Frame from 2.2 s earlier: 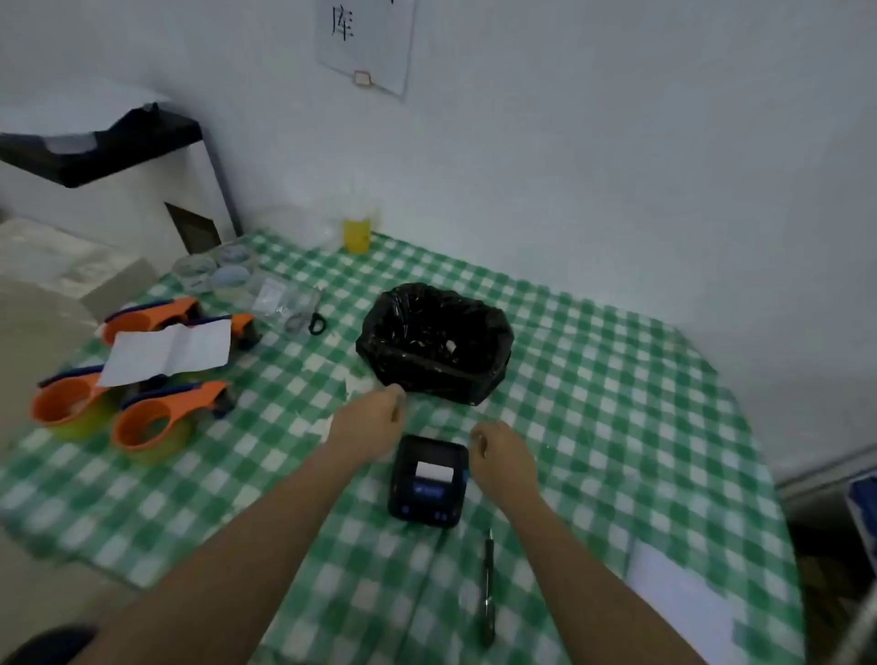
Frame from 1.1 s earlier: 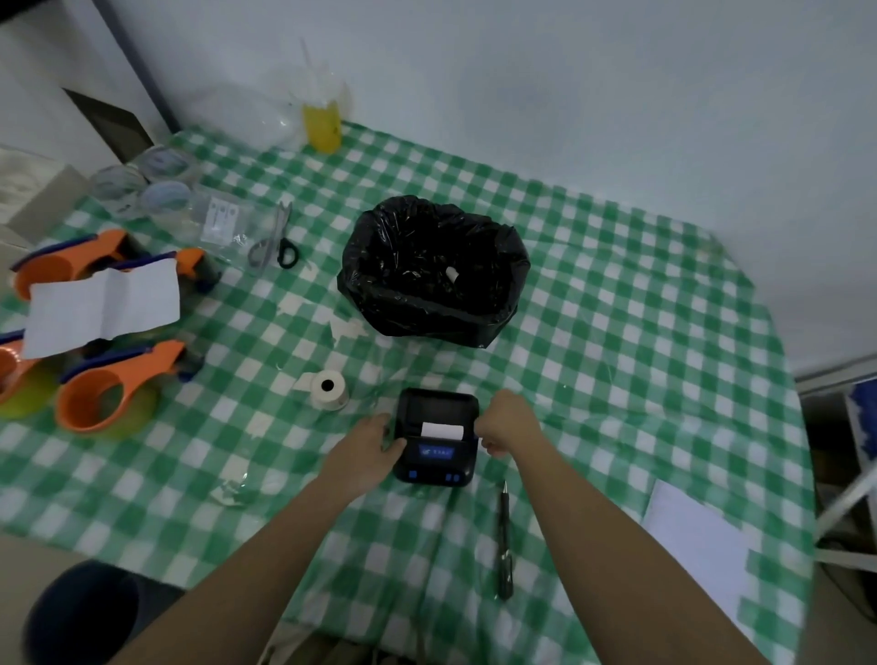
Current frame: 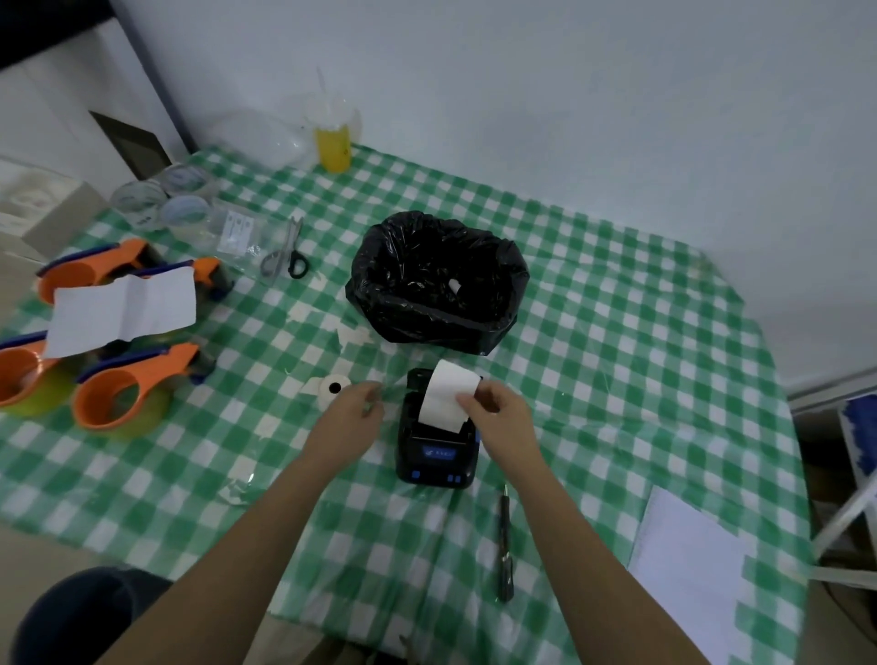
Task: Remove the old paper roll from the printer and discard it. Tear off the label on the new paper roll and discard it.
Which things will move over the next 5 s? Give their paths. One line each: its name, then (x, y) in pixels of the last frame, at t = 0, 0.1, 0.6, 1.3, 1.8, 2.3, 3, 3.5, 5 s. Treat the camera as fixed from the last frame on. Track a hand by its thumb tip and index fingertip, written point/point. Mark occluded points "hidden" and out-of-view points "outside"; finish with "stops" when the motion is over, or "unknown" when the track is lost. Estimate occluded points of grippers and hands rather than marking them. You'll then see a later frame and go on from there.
nearly used-up paper roll: (451, 391) (455, 361) (431, 279) (439, 272) stops
full white paper roll: (334, 391) (335, 389) (341, 380) (350, 366) (410, 343) (417, 329) (446, 344) (449, 362) (451, 373)
red-bordered sticker label: hidden hidden hidden hidden (414, 337) (420, 321) (442, 326) (445, 343) (448, 355)
left hand: (380, 400)/(381, 385) (379, 382)/(379, 364) (355, 359)/(354, 343) (366, 376)/(354, 345) (403, 343)/(404, 312) (410, 324)/(415, 307) (430, 332)/(443, 322) (437, 345)/(438, 347) (443, 355)/(443, 360)
right hand: (460, 396)/(462, 402) (465, 365)/(467, 373) (454, 286)/(453, 272) (436, 353)/(421, 348) (427, 351)/(421, 327) (416, 349)/(423, 307) (446, 345)/(445, 325) (450, 350)/(445, 342) (451, 362)/(451, 353)

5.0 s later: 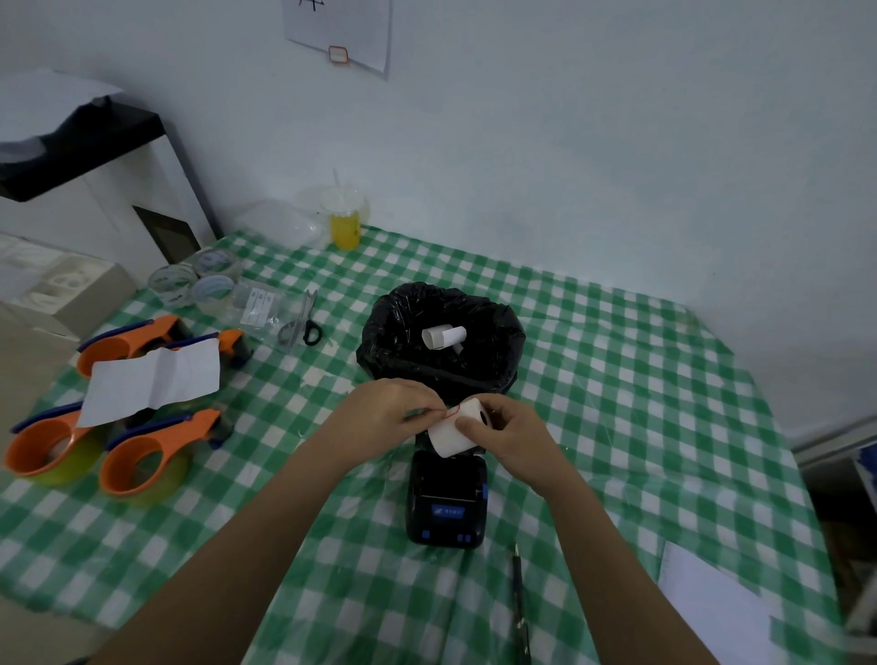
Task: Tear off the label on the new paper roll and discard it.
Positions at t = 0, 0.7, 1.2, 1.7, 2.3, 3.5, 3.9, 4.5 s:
full white paper roll: (456, 428) (458, 420) (456, 421) (457, 421) (455, 420) (448, 425) (450, 397) (456, 385)
red-bordered sticker label: (452, 411) (456, 402) (456, 401) (457, 401) (456, 402) (443, 396) (448, 388) (456, 385)
left hand: (448, 411)/(448, 416) (448, 403)/(450, 408) (444, 401)/(447, 405) (449, 402)/(450, 404) (449, 401)/(453, 404) (438, 384)/(440, 392) (426, 354)/(444, 367) (444, 366)/(457, 359)
right hand: (456, 419)/(455, 410) (461, 409)/(454, 403) (459, 409)/(451, 402) (459, 411)/(453, 402) (458, 414)/(453, 401) (448, 434)/(449, 402) (452, 419)/(451, 378) (477, 412)/(461, 371)

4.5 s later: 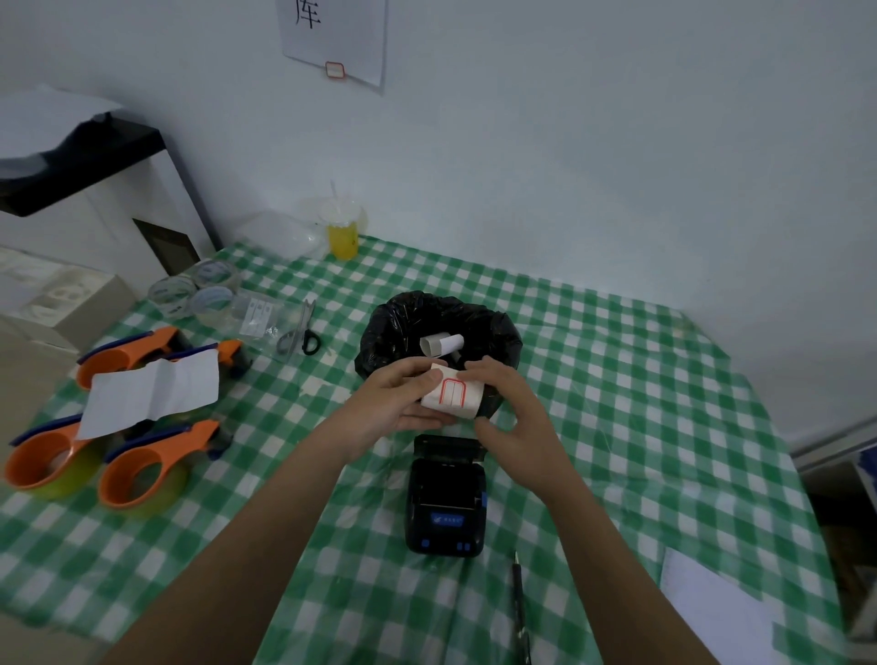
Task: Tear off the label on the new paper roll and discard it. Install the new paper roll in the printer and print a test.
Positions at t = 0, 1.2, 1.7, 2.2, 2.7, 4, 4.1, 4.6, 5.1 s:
full white paper roll: (452, 392) (450, 389) (442, 390) (436, 388) (404, 370) (459, 406) (461, 413) (453, 426) (445, 462)
red-bordered sticker label: (452, 392) (455, 400) (447, 398) (440, 396) (456, 330) (456, 342) stops
left hand: (440, 373)/(454, 367) (450, 376)/(453, 347) (435, 374)/(445, 359) (423, 371)/(434, 362) (393, 354)/(398, 348) (456, 404)/(453, 381) (468, 446)/(460, 395) (456, 441)/(460, 399) (444, 466)/(459, 452)
right hand: (474, 420)/(457, 379) (466, 384)/(463, 386) (467, 384)/(459, 387) (463, 386)/(457, 391) (465, 332)/(458, 329) (460, 414)/(462, 402) (461, 417)/(463, 413) (474, 445)/(476, 424) (447, 484)/(441, 439)

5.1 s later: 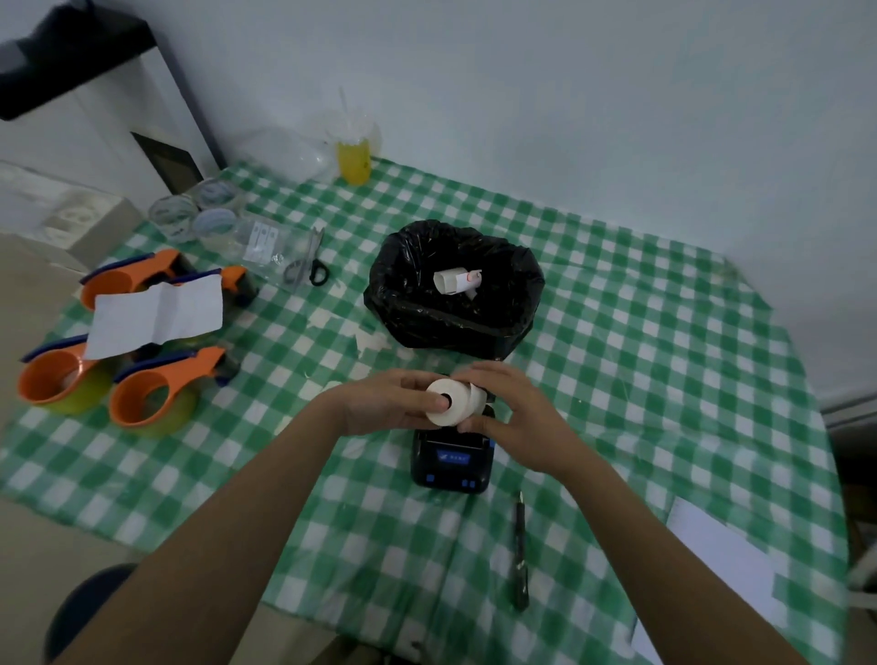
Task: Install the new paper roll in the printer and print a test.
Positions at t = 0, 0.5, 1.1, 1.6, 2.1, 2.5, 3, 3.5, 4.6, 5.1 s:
full white paper roll: (454, 402) (453, 418) (457, 422) (459, 421) (455, 429) (450, 436) (459, 436) stops
left hand: (452, 406)/(469, 392) (418, 377)/(420, 363) (435, 376)/(441, 367) (435, 379)/(442, 370) (431, 408)/(439, 388) (427, 426)/(433, 405) (432, 421)/(432, 414) (434, 423)/(414, 408) (429, 475)/(424, 439) (427, 475)/(425, 444)
right hand: (455, 424)/(450, 378) (456, 444)/(462, 414) (466, 430)/(459, 409) (461, 433)/(460, 438) (463, 444)/(461, 442) (461, 436)/(460, 433) (484, 428)/(495, 438) (480, 431)/(509, 425) (500, 484)/(494, 480) (504, 500)/(497, 492)

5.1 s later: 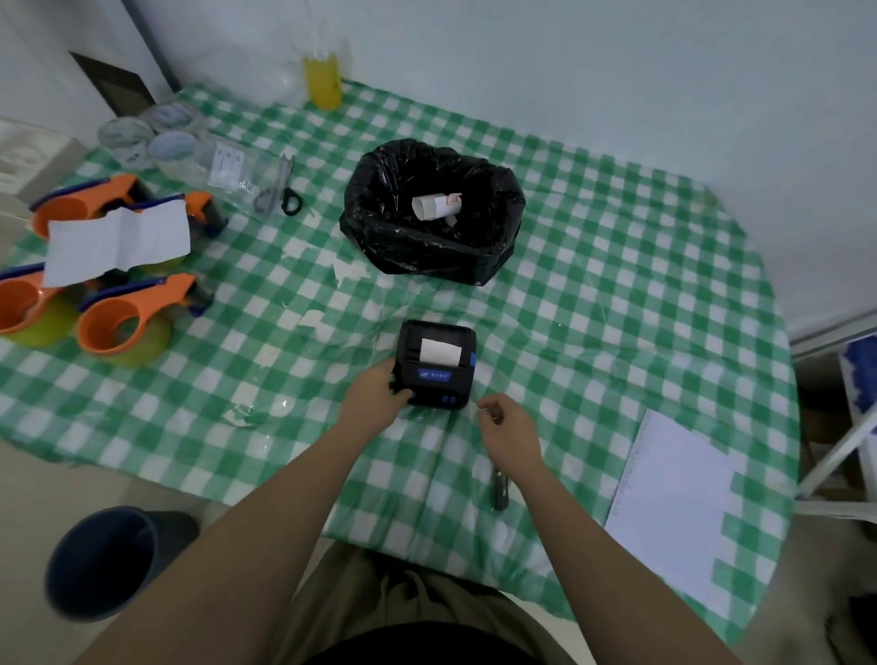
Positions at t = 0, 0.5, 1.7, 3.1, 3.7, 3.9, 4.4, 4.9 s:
left hand: (409, 391)/(406, 363) (410, 394)/(406, 368) (408, 392)/(405, 371) (409, 391)/(404, 370) (408, 390)/(404, 370) (407, 390)/(406, 367) (396, 377)/(393, 360) (388, 377)/(384, 362)
right hand: (485, 412)/(478, 406) (482, 415)/(474, 410) (478, 406)/(475, 391) (468, 406)/(476, 383) (465, 405)/(474, 383) (466, 403)/(477, 382) (458, 401)/(472, 381) (454, 397)/(470, 358)

